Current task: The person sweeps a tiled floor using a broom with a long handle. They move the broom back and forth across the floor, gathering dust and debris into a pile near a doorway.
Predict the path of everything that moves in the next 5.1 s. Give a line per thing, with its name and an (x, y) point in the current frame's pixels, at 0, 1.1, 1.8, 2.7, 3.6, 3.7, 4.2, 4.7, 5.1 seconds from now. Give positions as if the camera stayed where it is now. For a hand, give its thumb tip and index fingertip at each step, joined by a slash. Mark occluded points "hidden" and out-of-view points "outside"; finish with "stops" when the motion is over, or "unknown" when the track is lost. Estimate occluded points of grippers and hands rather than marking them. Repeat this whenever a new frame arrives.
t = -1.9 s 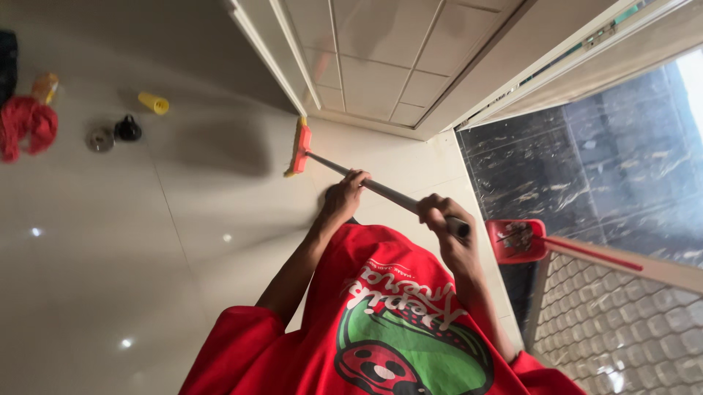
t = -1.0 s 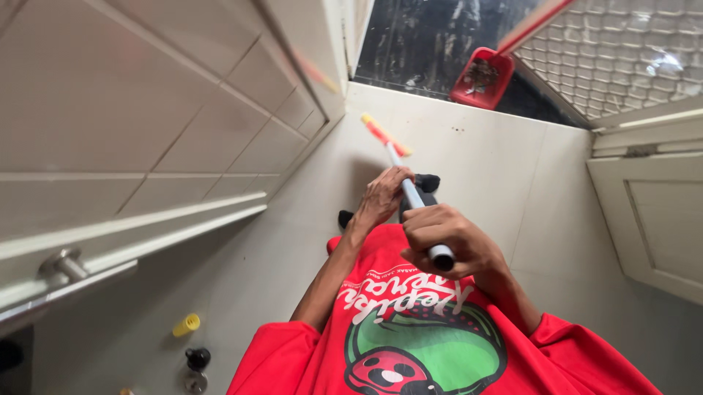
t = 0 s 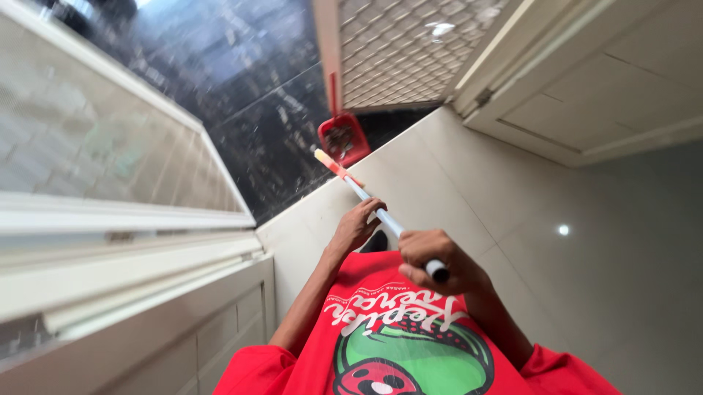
long-handled broom with red and yellow head: (373, 205) (434, 201) (398, 215) (390, 308) (470, 383) (478, 375) (503, 337) outside outside
left hand: (382, 219)/(384, 209) (413, 224)/(427, 214) (374, 241)/(359, 228) outside outside outside outside outside outside
right hand: (406, 267)/(428, 269) (410, 198)/(421, 202) (388, 215)/(392, 218) (369, 290)/(377, 291) (446, 340)/(448, 345) (444, 329)/(448, 335) (462, 302)/(467, 305) (520, 381)/(520, 384) outside

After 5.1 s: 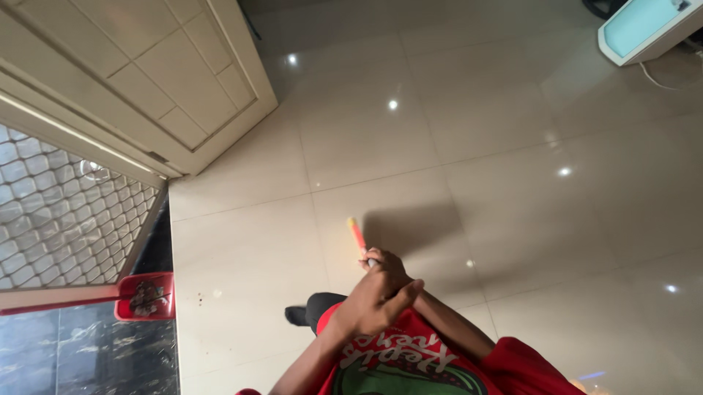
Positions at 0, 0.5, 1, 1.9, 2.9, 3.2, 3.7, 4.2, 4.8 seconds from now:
long-handled broom with red and yellow head: (371, 261) (427, 219) (457, 168) (484, 103) (587, 75) (584, 109) (625, 156) (696, 196) outside
left hand: (416, 286)/(404, 299) (421, 231)/(407, 255) (471, 152)/(457, 173) (480, 83)/(476, 103) outside/(696, 52) (634, 86)/(626, 104) outside outside outside
right hand: (358, 278)/(361, 277) (410, 218)/(415, 224) (432, 178)/(438, 184) (458, 125)/(465, 128) (544, 112)/(539, 106) (538, 133)/(545, 136) (557, 171)/(561, 171) (600, 205)/(604, 206) (694, 215)/(702, 218)

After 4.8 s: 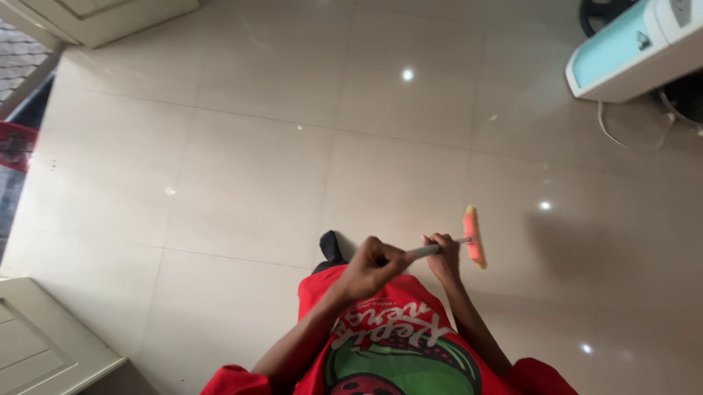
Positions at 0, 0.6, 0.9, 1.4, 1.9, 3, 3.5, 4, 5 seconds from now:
long-handled broom with red and yellow head: (433, 249) (405, 263) (440, 269) (482, 271) (414, 218) (452, 161) (432, 167) (489, 166) (375, 145)
left hand: (411, 259)/(384, 278) (561, 359)/(535, 347) (533, 353)/(535, 328) (489, 298)/(481, 272) (504, 277)/(510, 241) (455, 177)/(452, 176) (408, 177)/(408, 169) (465, 180)/(461, 173) (357, 163)/(356, 153)
right hand: (424, 239)/(431, 244) (376, 248)/(382, 245) (404, 255)/(412, 249) (459, 255)/(468, 263) (386, 216)/(391, 215) (452, 132)/(458, 134) (505, 151)/(510, 167) (605, 150)/(600, 169) (449, 144)/(460, 154)

